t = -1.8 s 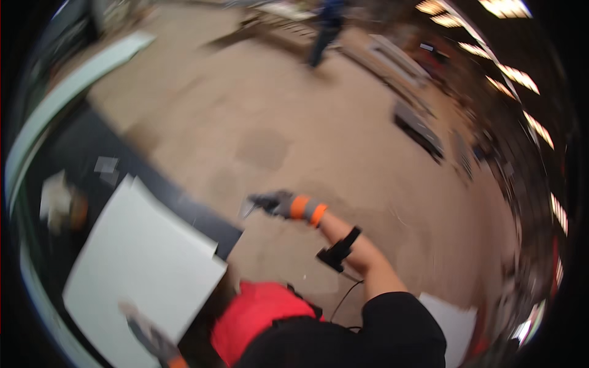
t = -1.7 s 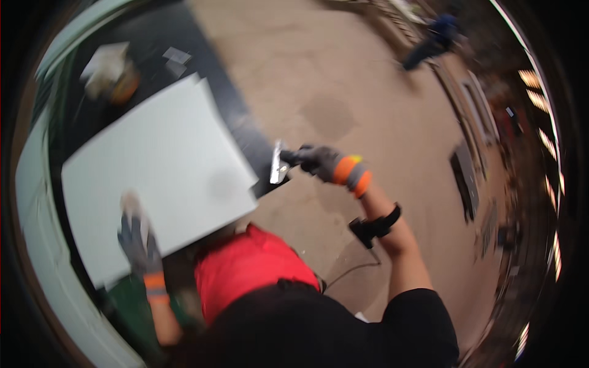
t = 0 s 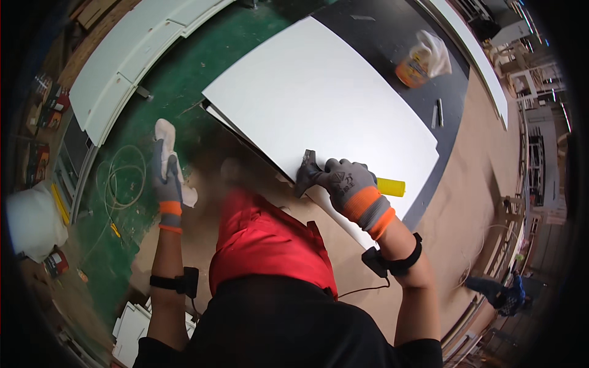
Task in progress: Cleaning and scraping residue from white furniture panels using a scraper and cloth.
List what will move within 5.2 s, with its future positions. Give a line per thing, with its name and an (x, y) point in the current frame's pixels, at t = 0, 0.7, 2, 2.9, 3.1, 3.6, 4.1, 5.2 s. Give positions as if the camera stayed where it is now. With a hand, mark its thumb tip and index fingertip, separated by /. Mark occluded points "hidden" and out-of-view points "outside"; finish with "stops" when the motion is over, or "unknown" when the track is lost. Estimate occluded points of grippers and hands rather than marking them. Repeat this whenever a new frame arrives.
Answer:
yellow-handled scraper: (345, 180) (247, 104) (309, 55) (374, 37) (368, 37) (379, 44) stops
beige rag: (169, 152) (181, 82) (250, 57) (320, 26) (274, 48) (270, 43) (351, 142) (439, 71)
left hand: (172, 157)/(162, 144) (177, 84)/(177, 71) (231, 72)/(242, 53) (312, 35)/(320, 23) (277, 58)/(289, 40) (251, 47)/(268, 33) (330, 16)/(340, 18) (371, 51)/(368, 49)
right hand: (332, 185)/(316, 175) (239, 107)/(245, 81) (305, 44)/(305, 44) (368, 45)/(370, 34) (357, 56)/(366, 40) (251, 55)/(280, 43) (341, 163)/(360, 151) (418, 75)/(450, 60)

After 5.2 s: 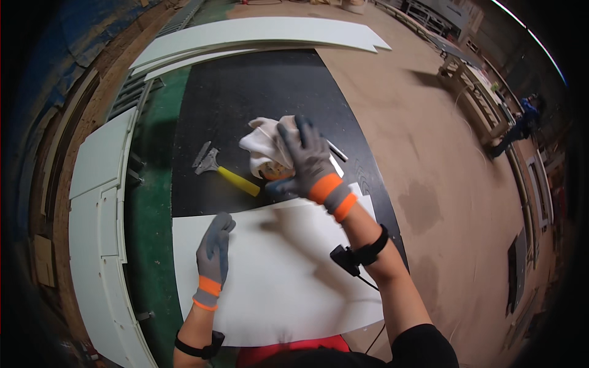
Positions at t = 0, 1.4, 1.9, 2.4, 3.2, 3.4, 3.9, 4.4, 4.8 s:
beige rag: (293, 136) (312, 159) stops
white cloth: (264, 143) (275, 260) (276, 255) (267, 271) (234, 214) (229, 220) (258, 289) (258, 269) (257, 267)
left hand: (226, 231)/(224, 215) (271, 269)/(271, 252) (214, 263)/(232, 261) (224, 249)/(219, 233) (148, 193)/(144, 175) (135, 222)/(130, 207) (219, 327)/(219, 316) (205, 251)/(205, 250) (210, 252)/(195, 231)
right hand: (280, 177)/(288, 122) (275, 288)/(284, 254) (346, 261)/(342, 243) (306, 243)/(308, 222) (323, 189)/(332, 178) (336, 216)/(351, 206) (327, 314)/(328, 308) (305, 239)/(308, 232) (303, 235)/(314, 201)

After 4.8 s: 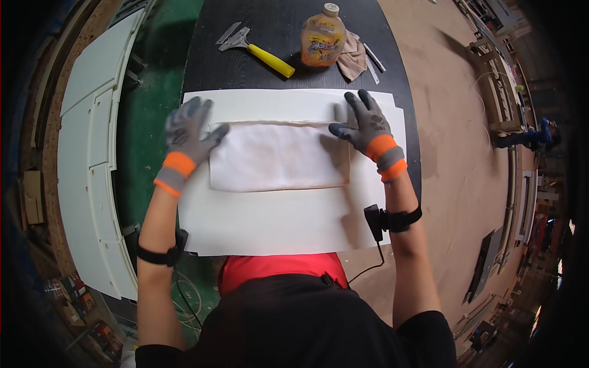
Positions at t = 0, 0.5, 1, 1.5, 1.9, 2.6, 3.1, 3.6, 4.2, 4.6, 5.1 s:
white cloth: (279, 156) (284, 156) (285, 150) (279, 152) (265, 119) (303, 198) (314, 203) (329, 211) (337, 222) (331, 223) (349, 194)
left hand: (227, 133)/(212, 108) (255, 189)/(238, 162) (287, 190)/(282, 165) (255, 135)/(256, 117) (216, 125)/(230, 95) (267, 217)/(289, 196) (306, 211)/(315, 190) (298, 205)/(306, 174) (307, 186)/(316, 168) (291, 162)/(303, 149) (276, 114)/(282, 115)
right hand: (337, 129)/(354, 97) (304, 201)/(306, 164) (334, 180)/(335, 172) (318, 190)/(326, 170) (300, 172)/(286, 157) (329, 187)/(310, 166) (349, 212)/(379, 149) (339, 213)/(323, 192) (355, 220)/(332, 198) (348, 216)/(324, 200) (369, 197)/(365, 180)

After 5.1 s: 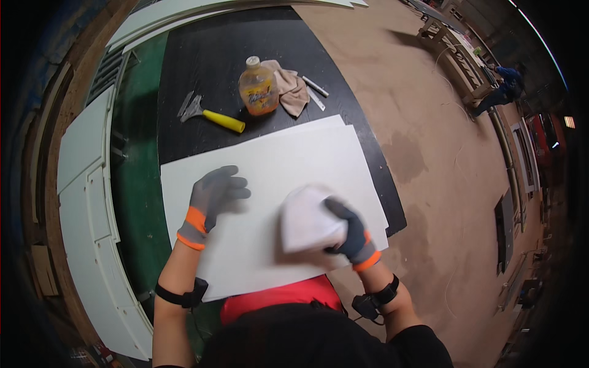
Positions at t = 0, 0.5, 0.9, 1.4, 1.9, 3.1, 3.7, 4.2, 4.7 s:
white cloth: (310, 219) (296, 150) (318, 147) (288, 187) (305, 151) (324, 144) (303, 147) (343, 130) (332, 130)
plastic bottle of orange liquid: (259, 88) (259, 88) (259, 88) (259, 88) (232, 100) (276, 103) (248, 85) stops
left hand: (224, 169)/(234, 168) (264, 136)/(263, 131) (269, 159)/(271, 134) (283, 141)/(281, 142) (243, 106)/(224, 83) (274, 114)/(297, 107) (252, 96)/(240, 72) (177, 161)/(160, 142) (194, 168)/(185, 153)
right hand: (328, 216)/(321, 201) (296, 163)/(307, 136) (339, 133)/(318, 132) (299, 183)/(283, 187) (320, 148)/(298, 145) (352, 139)/(326, 128) (296, 166)/(303, 150) (324, 139)/(345, 124) (319, 143)/(336, 127)

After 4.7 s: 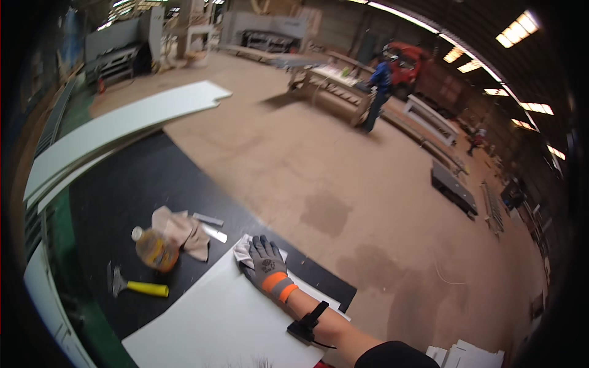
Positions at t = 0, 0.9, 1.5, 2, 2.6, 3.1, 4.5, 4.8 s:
white cloth: (247, 250) (134, 340) (136, 330) outside (377, 286) (236, 359) (314, 317) (257, 280)
left hand: (151, 333)/(136, 322) outside unknown
right hand: (242, 268)/(249, 244) (134, 360)/(117, 337) (146, 356)/(129, 342) outside (360, 303)/(362, 294) outside/(223, 362) (314, 339)/(316, 316) (257, 298)/(255, 272)

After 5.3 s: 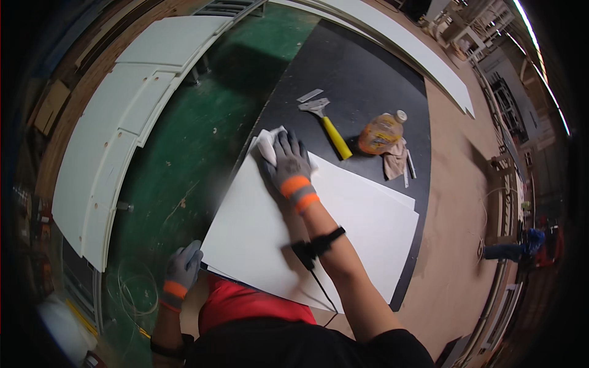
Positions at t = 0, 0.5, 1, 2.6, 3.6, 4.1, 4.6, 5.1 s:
white cloth: (275, 148) (230, 212) (424, 298) (386, 117) (386, 117) hidden hidden hidden
white rectangular furniture panel: (313, 230) (313, 230) (313, 230) (314, 232) (306, 234) (300, 332) outside outside
left hand: (198, 254)/(196, 244) (191, 210)/(195, 202) (222, 198)/(213, 197) (252, 152)/(242, 138) (260, 135)/(255, 128) (358, 304)/(359, 291) outside outside
right hand: (266, 160)/(279, 136) (227, 227)/(225, 202) (426, 289)/(421, 291) (379, 288)/(386, 288) (342, 328)/(323, 323) (242, 359)/(243, 355) (173, 363)/(176, 358) outside

